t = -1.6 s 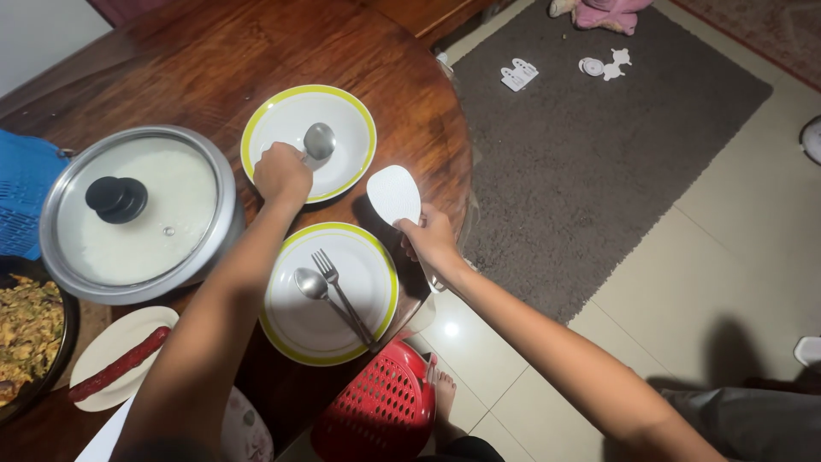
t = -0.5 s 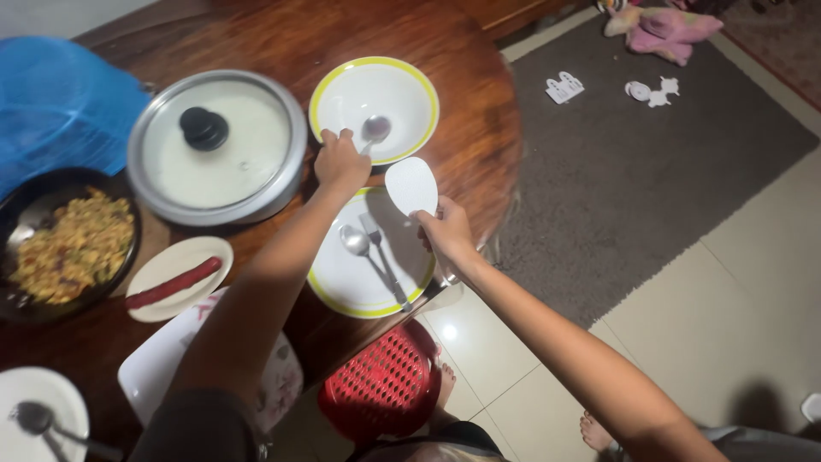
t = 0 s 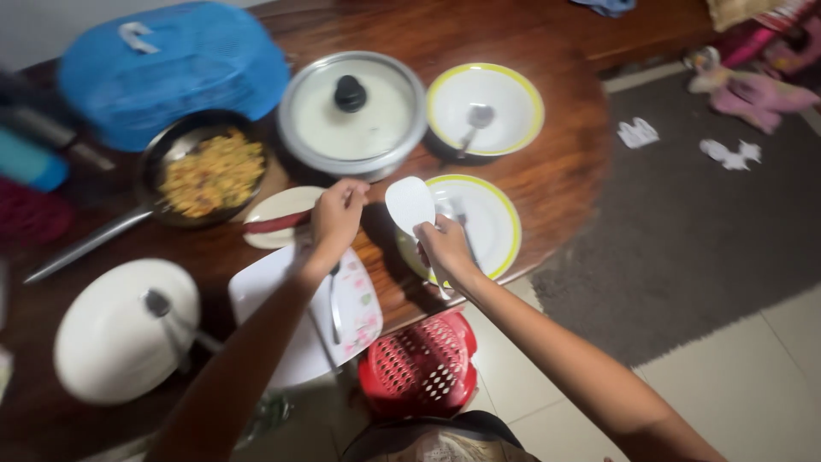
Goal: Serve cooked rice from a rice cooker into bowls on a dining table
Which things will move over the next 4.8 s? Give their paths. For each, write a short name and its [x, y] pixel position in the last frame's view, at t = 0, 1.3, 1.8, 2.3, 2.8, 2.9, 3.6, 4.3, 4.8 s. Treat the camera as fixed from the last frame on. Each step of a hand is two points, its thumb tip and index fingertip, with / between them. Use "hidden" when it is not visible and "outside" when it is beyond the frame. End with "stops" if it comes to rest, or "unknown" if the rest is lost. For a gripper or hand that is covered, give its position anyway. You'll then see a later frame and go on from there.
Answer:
white plastic rice paddle: [417, 223] [355, 290] [413, 263] [474, 227] [531, 170] [527, 163] [488, 96] [459, 100] [450, 104]
large metal serving spoon: [471, 133] [471, 133] [471, 133] [471, 133] [471, 133] [471, 133] [470, 129] [471, 132] [453, 121]
left hand: [359, 189]/[367, 188] [346, 295]/[344, 297] [372, 275]/[382, 277] [410, 241]/[419, 240] [483, 190]/[480, 190] [477, 174]/[476, 175] [450, 118]/[432, 111] [463, 134]/[447, 146] [446, 136]/[445, 144]
right hand: [417, 229]/[418, 229] [352, 306]/[364, 305] [417, 274]/[417, 276] [481, 236]/[486, 245] [542, 182]/[534, 172] [538, 172]/[530, 162] [501, 102]/[491, 97] [475, 98]/[461, 96] [466, 103]/[452, 101]

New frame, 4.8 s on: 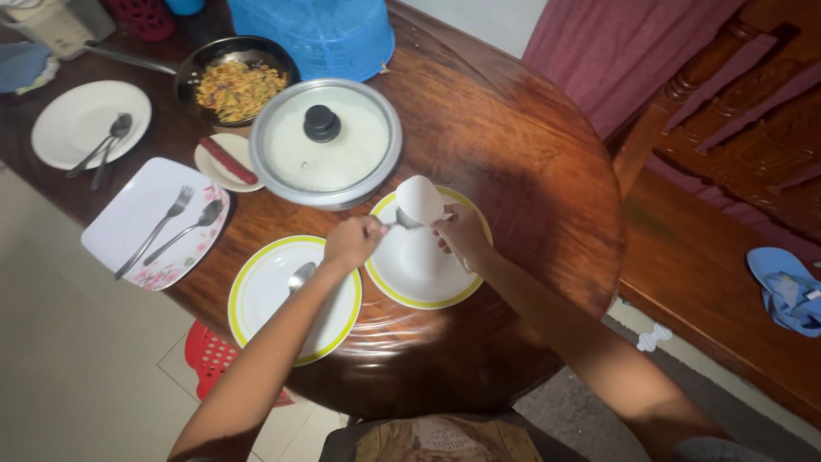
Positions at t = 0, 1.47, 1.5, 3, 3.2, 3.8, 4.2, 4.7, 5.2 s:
white plastic rice paddle: [428, 213] [417, 210] [418, 207] [446, 174] [447, 173] [442, 169] [441, 168] [440, 166] [451, 165]
large metal serving spoon: [390, 225] [276, 300] stops
glass pot lid with black knob: [326, 137] [326, 137] [326, 137] [326, 141] [325, 139] [339, 127] [321, 115] [311, 94] [330, 113]
left hand: [381, 230]/[381, 235] [279, 228]/[269, 242] [280, 214]/[269, 230] [329, 132]/[323, 111] [326, 130]/[321, 110] [316, 108]/[309, 103] [299, 101]/[294, 105] [285, 74]/[283, 74] [320, 78]/[317, 67]
right hand: [433, 226]/[441, 214] [422, 228]/[433, 209] [423, 228]/[435, 207] [444, 192]/[457, 176] [446, 192]/[457, 176] [440, 189]/[451, 172] [438, 186]/[449, 169] [437, 185]/[448, 168] [447, 186]/[459, 169]

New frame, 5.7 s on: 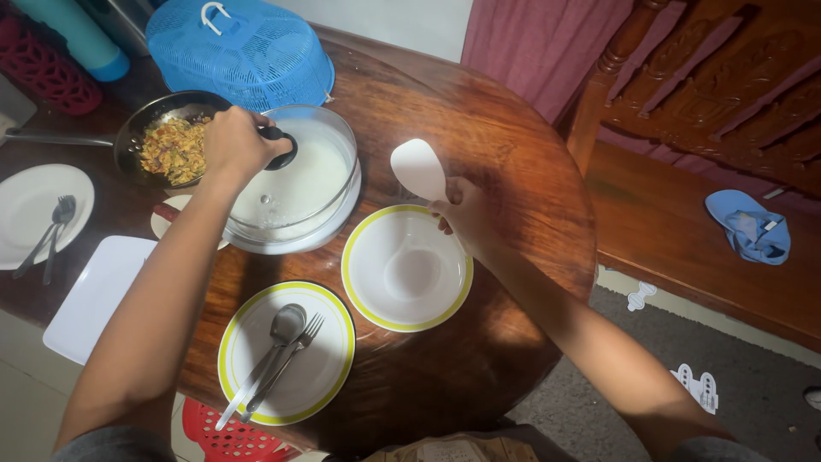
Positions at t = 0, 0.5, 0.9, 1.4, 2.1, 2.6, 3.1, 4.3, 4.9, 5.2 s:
white plastic rice paddle: [430, 186] [442, 184] [504, 181] [547, 187] [542, 193] [536, 195] [525, 192] [434, 158] [356, 166] [321, 185]
glass pot lid with black knob: [290, 166] [305, 158] [390, 140] [445, 159] [444, 182] [442, 185] [444, 187] [452, 188] stops
left hand: [276, 143]/[267, 124] [302, 132]/[291, 117] [391, 119]/[387, 102] [453, 141]/[452, 132] [453, 167]/[450, 161] [453, 170]/[447, 166] [458, 173]/[439, 160] [352, 138]/[347, 130] [244, 176]/[241, 174] [212, 191]/[215, 188]
right hand: [430, 205]/[439, 186] [444, 204]/[452, 185] [500, 199]/[509, 186] [546, 204]/[555, 190] [540, 210]/[548, 195] [534, 211]/[542, 198] [524, 209]/[532, 196] [442, 172]/[446, 159] [371, 188]/[370, 170] [338, 188]/[337, 177]

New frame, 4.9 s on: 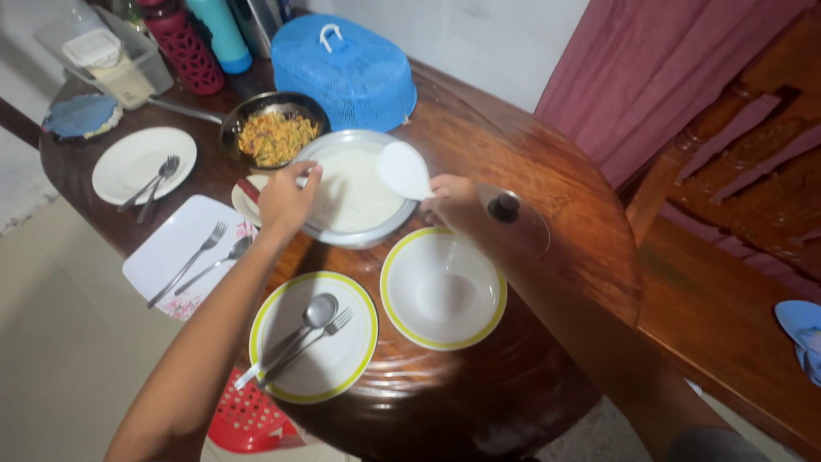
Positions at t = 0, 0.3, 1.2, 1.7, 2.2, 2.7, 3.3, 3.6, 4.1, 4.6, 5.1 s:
white plastic rice paddle: [414, 181] [378, 192] [344, 200] [337, 203] [331, 206] [322, 204] [329, 202] [333, 208] [349, 215] [339, 212] [348, 207]
left hand: [318, 167]/[315, 166] [287, 174]/[289, 174] [262, 176]/[263, 182] [267, 173]/[269, 178] [262, 177]/[268, 183] [253, 181]/[258, 187] stops
right hand: [423, 204]/[425, 188] [392, 199]/[393, 189] [362, 199]/[362, 200] [357, 202]/[355, 203] [354, 201]/[353, 204] [342, 204]/[341, 208] [344, 198]/[343, 202] [341, 204]/[338, 206] [357, 211]/[361, 211] [352, 211]/[357, 214] [369, 207]/[367, 206]

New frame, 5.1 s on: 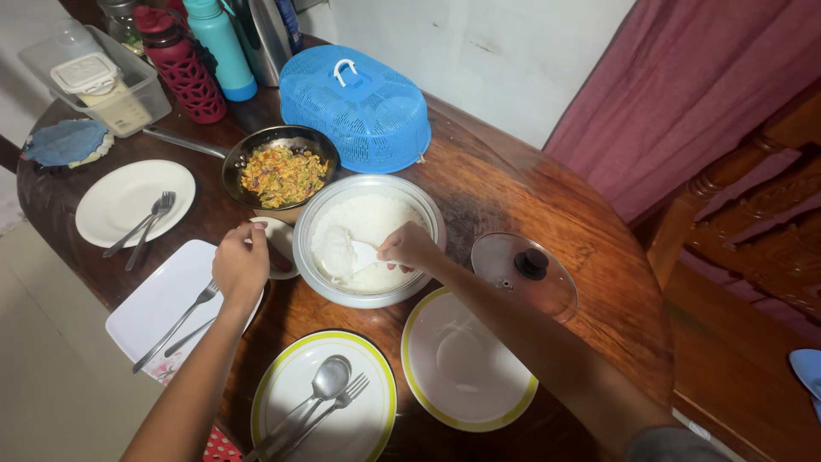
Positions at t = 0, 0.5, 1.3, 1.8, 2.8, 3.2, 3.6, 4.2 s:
white plastic rice paddle: [361, 255] [386, 243] [494, 336] [480, 348] [480, 318] [472, 318] [473, 305] [460, 328]
white bowl with yellow rim: [470, 358] [470, 358] [470, 358] [470, 358] [456, 352] [453, 348] [457, 353] [445, 356]
left hand: [254, 227]/[263, 230] [276, 221]/[281, 226] [375, 220]/[383, 220] [417, 278]/[412, 286] [395, 329]/[380, 333] [402, 330]/[392, 320] [403, 332]/[394, 315] [392, 341]/[382, 326]
right hand: [383, 256]/[380, 253] [409, 251]/[405, 245] [519, 350]/[518, 345] [523, 377]/[521, 372] [509, 347]/[510, 340] [502, 342]/[504, 335] [505, 323]/[506, 315] [483, 337]/[483, 330]

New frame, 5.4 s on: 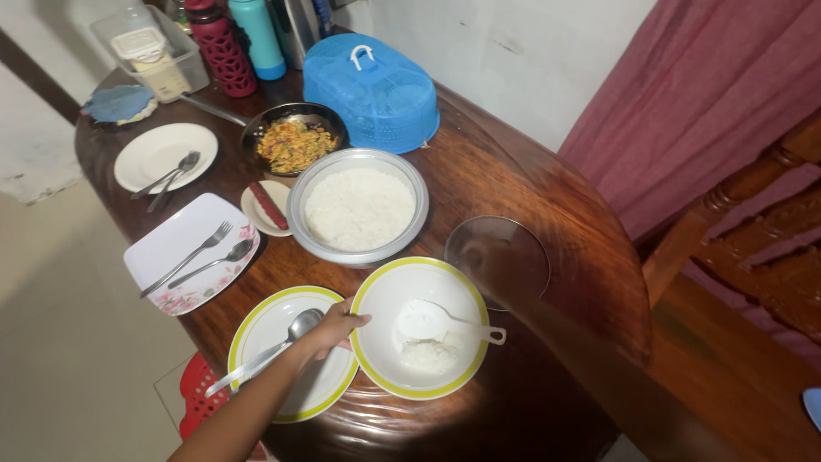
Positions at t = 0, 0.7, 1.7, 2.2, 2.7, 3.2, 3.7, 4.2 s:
white plastic rice paddle: [444, 325] [418, 323] [369, 178] [365, 199] [367, 205] [369, 211] [382, 196] [345, 182]
white bowl with yellow rim: [419, 327] [397, 334] [279, 258] [247, 229] [240, 216] [236, 218] [245, 229] [278, 226]
left hand: [370, 316]/[364, 300] [342, 333]/[340, 319] [219, 270]/[219, 262] [188, 244]/[189, 241] [184, 232]/[185, 228] [180, 236]/[180, 233] [186, 244]/[186, 242] [219, 238]/[222, 235]
right hand: [460, 269]/[459, 267] [435, 332]/[437, 315] [379, 186]/[384, 178] [369, 196]/[369, 188] [349, 196]/[351, 195] [366, 206]/[369, 208] [395, 203]/[398, 198] [359, 194]/[355, 179]

